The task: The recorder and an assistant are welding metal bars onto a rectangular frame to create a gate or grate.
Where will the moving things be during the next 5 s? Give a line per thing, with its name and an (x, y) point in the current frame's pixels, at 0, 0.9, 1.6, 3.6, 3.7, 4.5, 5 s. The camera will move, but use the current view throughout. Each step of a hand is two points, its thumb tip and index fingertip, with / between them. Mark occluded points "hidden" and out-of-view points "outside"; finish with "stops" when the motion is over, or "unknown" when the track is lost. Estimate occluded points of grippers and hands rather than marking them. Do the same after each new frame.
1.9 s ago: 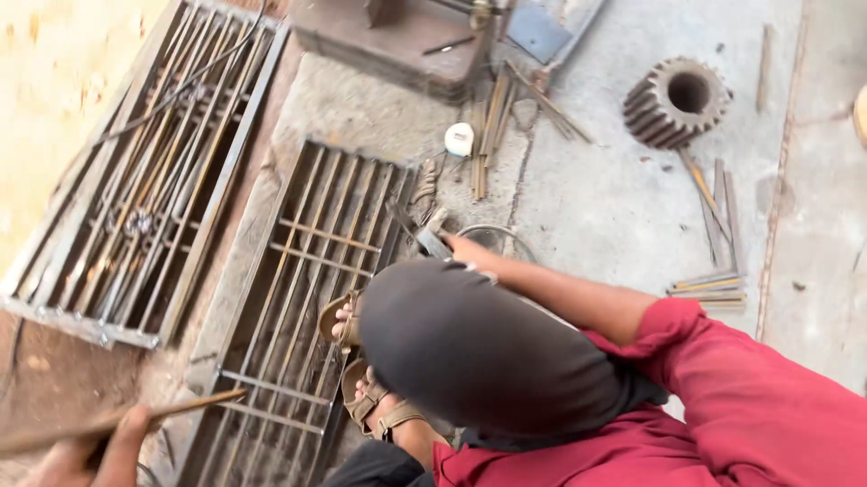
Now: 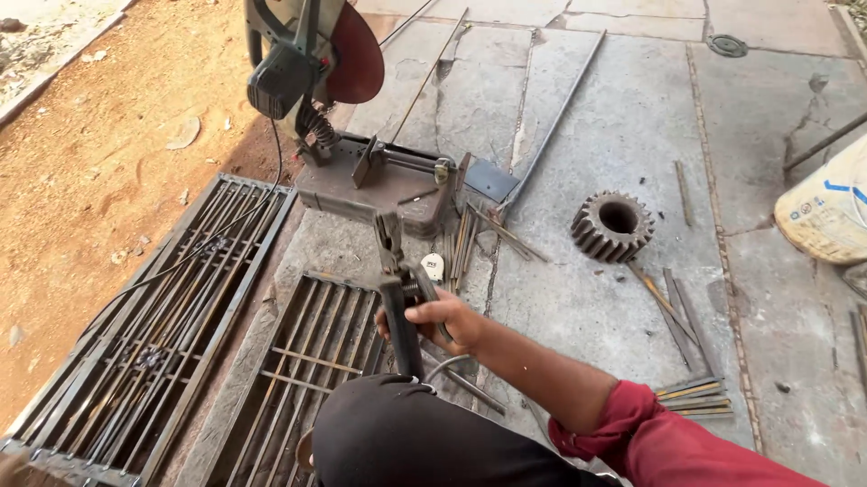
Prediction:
welding electrode holder: (401, 298) (274, 349) (284, 338) outside outside outside outside
thin welding electrode rod: hidden (156, 371) outside hidden outside outside outside
left hand: (76, 437)/(79, 414) (171, 364)/(144, 369) (157, 341)/(151, 353) unknown
right hand: (408, 313)/(381, 304) (307, 387)/(267, 366) (306, 380)/(282, 339) outside/(308, 467) outside/(321, 469) outside outside

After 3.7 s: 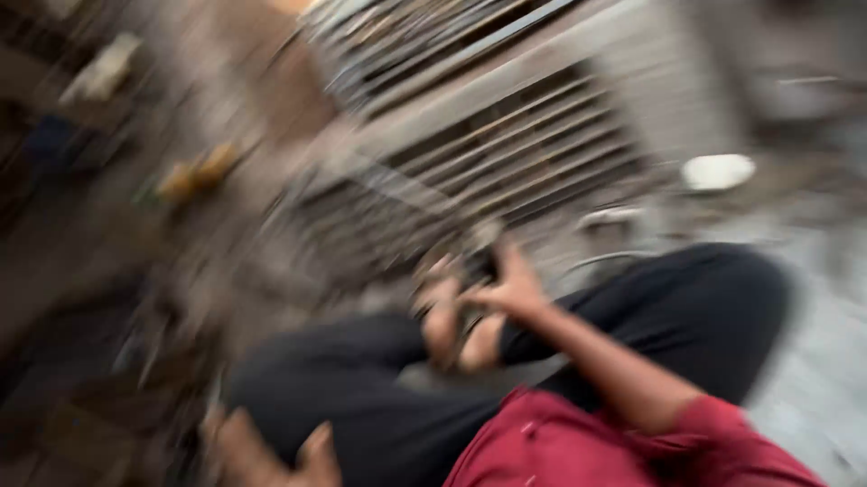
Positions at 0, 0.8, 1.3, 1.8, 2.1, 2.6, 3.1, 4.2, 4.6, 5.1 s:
welding electrode holder: (478, 271) (424, 333) (410, 330) (406, 331) (410, 330) (410, 329) (414, 335) (409, 333) (414, 343) (410, 343)
thin welding electrode rod: (402, 189) (353, 261) (350, 258) (350, 260) (350, 261) (351, 261) (350, 262) (353, 265) (346, 273) (348, 273)
left hand: (335, 441)/(251, 432) outside outside stops
right hand: (465, 310)/(487, 242) (422, 304)/(413, 326) (401, 309)/(402, 318) (396, 317)/(401, 315) (407, 310)/(401, 324) (406, 307)/(400, 325) (407, 315)/(405, 325) (404, 314)/(402, 320) (402, 338)/(410, 328) (393, 340)/(400, 320)

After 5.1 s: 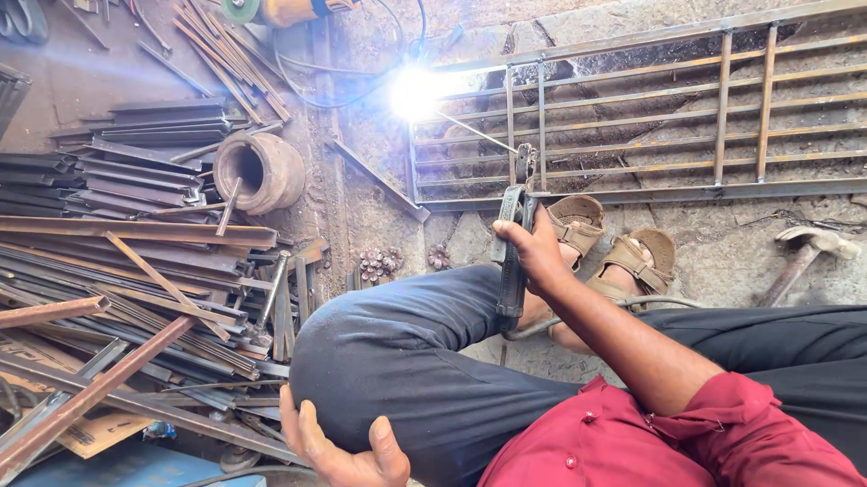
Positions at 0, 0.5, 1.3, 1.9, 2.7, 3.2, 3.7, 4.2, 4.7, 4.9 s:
thin welding electrode rod: (470, 129) (470, 128) (471, 132) (471, 133) (468, 146) stops
right hand: (501, 224)/(511, 204) (499, 224)/(510, 206) (496, 227)/(508, 208) (502, 224)/(509, 205) (499, 237)/(510, 223) stops

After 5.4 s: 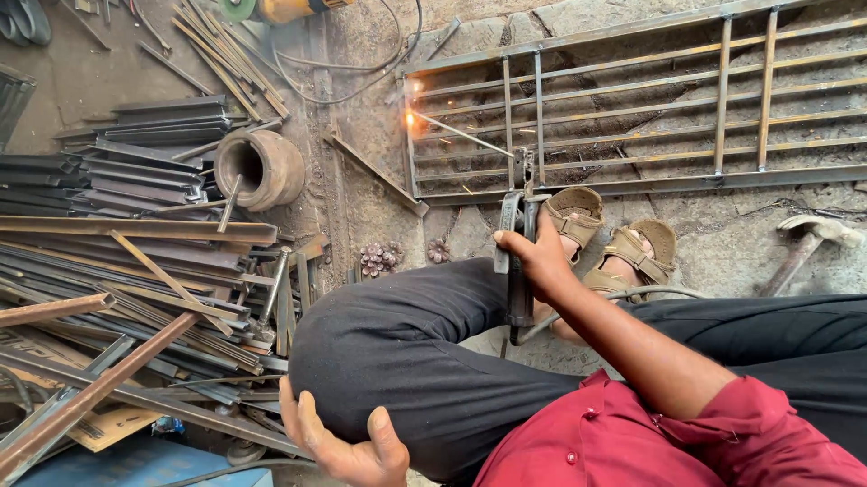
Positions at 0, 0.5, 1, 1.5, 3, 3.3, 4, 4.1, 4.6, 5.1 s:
welding electrode holder: (519, 238) (520, 248) (519, 249) (518, 249) (518, 250) (521, 251) (523, 260) stops
thin welding electrode rod: (463, 134) (461, 152) (466, 156) (464, 157) (466, 159) (467, 155) (462, 170) (463, 172) stops
right hand: (501, 234)/(511, 214) (500, 245)/(512, 224) (498, 247)/(511, 226) (498, 245)/(509, 227) (499, 244)/(509, 227) (499, 252)/(513, 228) (499, 261)/(513, 235) stops

